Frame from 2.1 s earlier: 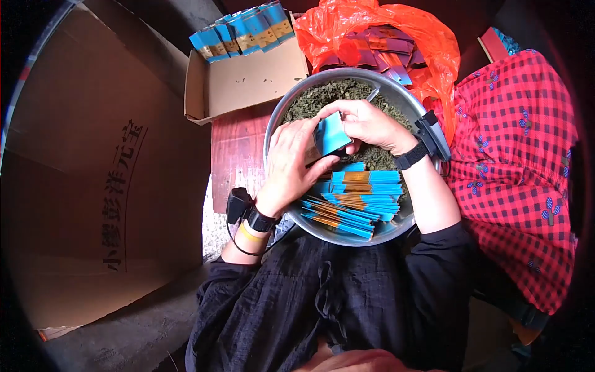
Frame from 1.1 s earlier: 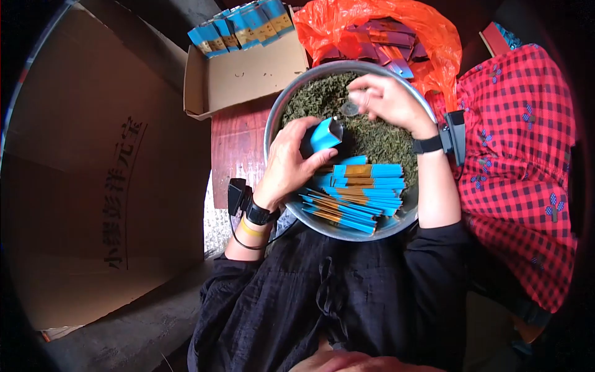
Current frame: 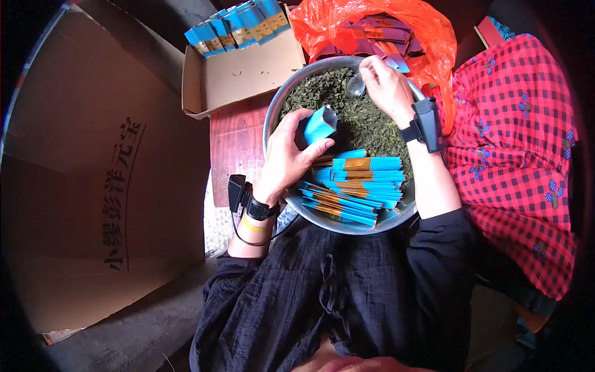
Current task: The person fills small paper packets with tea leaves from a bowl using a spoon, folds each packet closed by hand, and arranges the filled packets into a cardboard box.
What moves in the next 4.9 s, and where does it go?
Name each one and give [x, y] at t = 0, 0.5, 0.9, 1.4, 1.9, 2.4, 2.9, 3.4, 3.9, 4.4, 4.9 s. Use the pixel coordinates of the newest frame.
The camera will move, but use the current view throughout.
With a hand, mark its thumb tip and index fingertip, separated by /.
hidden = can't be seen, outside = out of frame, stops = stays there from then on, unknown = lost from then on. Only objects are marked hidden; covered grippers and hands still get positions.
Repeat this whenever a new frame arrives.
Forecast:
clear plastic spoon: [360, 81] [360, 85] [337, 91] [346, 88] [356, 97] [346, 102] [350, 83] [342, 89] [342, 103] [353, 81] [335, 97]
right hand: [362, 69]/[366, 68] [360, 69]/[359, 76] [347, 74]/[344, 79] [353, 78]/[355, 73] [357, 80]/[361, 80] [347, 84]/[350, 88] [361, 64]/[356, 71] [351, 81]/[352, 77] [344, 83]/[346, 88] [362, 65]/[356, 71] [342, 90]/[343, 87]

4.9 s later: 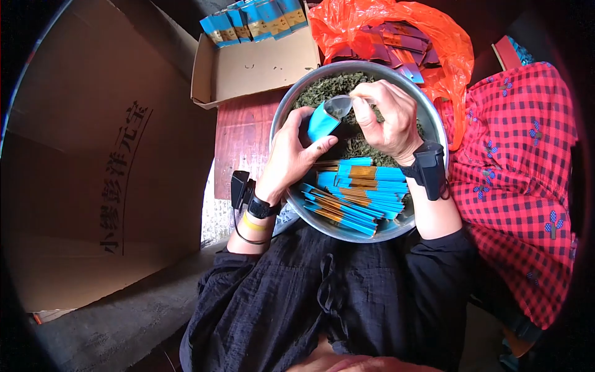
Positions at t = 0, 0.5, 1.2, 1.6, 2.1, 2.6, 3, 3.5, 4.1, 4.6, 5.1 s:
blue and gold paper packet: [322, 124] [319, 123] [325, 125] [328, 138] [314, 133] [318, 133] [319, 128] [320, 121] [320, 125] [323, 129] [324, 131]
clear plastic spoon: [348, 102] [369, 95] [365, 93] stops
left hand: [334, 141]/[312, 111] [334, 141]/[310, 109] [323, 132]/[318, 114] [319, 135]/[319, 133] [311, 129]/[313, 124] [316, 131]/[318, 128] [313, 127]/[318, 125] [322, 137]/[317, 112] [325, 130]/[323, 117] [318, 129]/[319, 121] [317, 129]/[316, 122]
right hand: [357, 97]/[358, 94] [380, 78]/[381, 72] [348, 124]/[345, 114] [339, 146]/[337, 130] [333, 135]/[331, 120] [335, 123]/[334, 106] [333, 122]/[333, 116] [333, 111]/[335, 106] [330, 123]/[339, 114] stops

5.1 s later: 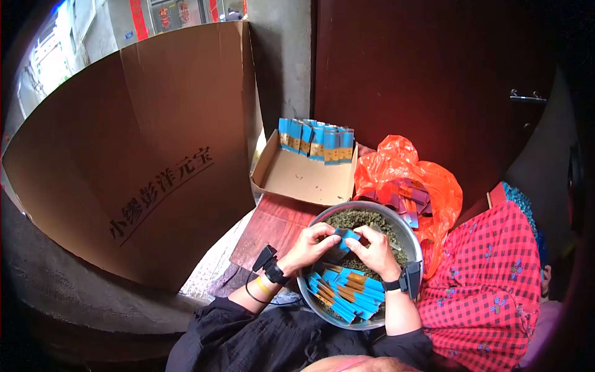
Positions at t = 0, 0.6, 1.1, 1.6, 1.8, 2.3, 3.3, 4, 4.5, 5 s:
blue and gold paper packet: [343, 242] [329, 188] [336, 155] [331, 143] [329, 139] hidden hidden hidden hidden hidden
blue and gold paper packet: hidden hidden hidden hidden hidden [358, 276] [358, 278] [355, 238] [351, 245] [349, 248]
left hand: [338, 239]/[338, 235] [319, 184]/[319, 183] [332, 149]/[329, 148] [339, 146]/[335, 143] [340, 145]/[335, 141] [339, 255]/[341, 253] [345, 272]/[343, 270] [330, 228]/[330, 232] [330, 229]/[330, 233] [345, 264]/[350, 236]
right hand: [348, 240]/[353, 235] [364, 224]/[362, 218] [361, 228]/[358, 225] [358, 232]/[356, 229] [362, 230]/[358, 226] [361, 229]/[358, 224] [359, 231]/[356, 228] [384, 223]/[368, 223] [365, 242]/[360, 233] [357, 246]/[351, 241]

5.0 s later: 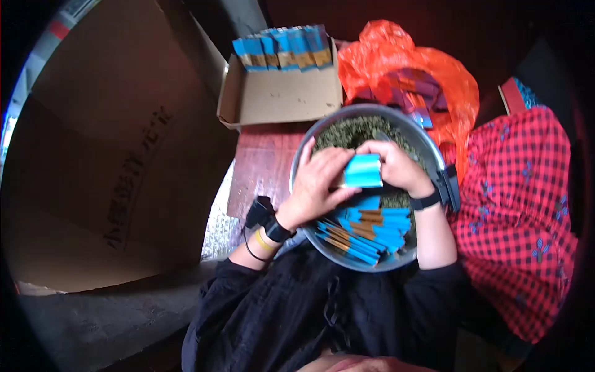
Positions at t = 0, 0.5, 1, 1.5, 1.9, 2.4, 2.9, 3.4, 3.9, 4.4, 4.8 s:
clear plastic spoon: hidden hidden hidden hidden [388, 144] [387, 140] [384, 128] [371, 149] [365, 144] [378, 159] [378, 159]
blue and gold paper packet: [354, 171] [360, 176] [361, 172] [352, 170] [350, 161] [348, 160] [349, 159] [347, 157] stops
left hand: [354, 192]/[351, 155] [359, 196]/[356, 165] [360, 195]/[352, 160] [355, 185]/[349, 156] [353, 178]/[342, 148] [354, 180]/[339, 149] [353, 178]/[339, 149] [352, 175]/[338, 146] stops
right hand: [363, 166]/[355, 160] [365, 171]/[360, 165] [368, 161]/[364, 159] [371, 163]/[367, 162] [393, 150]/[399, 145] [388, 149]/[397, 146] [388, 124]/[388, 117] [378, 134]/[373, 141] [378, 136]/[375, 136] [418, 173]/[407, 162] [406, 255]/[392, 246]

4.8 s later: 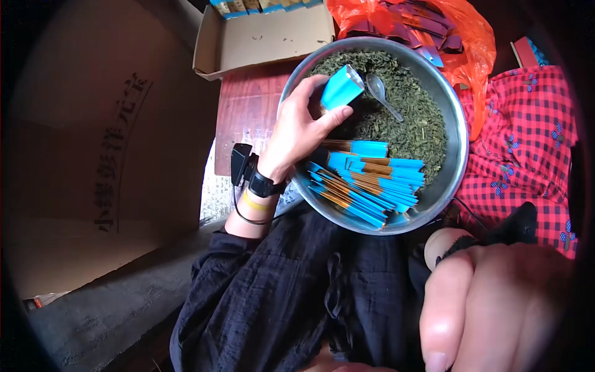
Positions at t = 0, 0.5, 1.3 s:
right hand: [440, 258]/[417, 240] [378, 219]/[344, 195] [455, 227]/[441, 207]

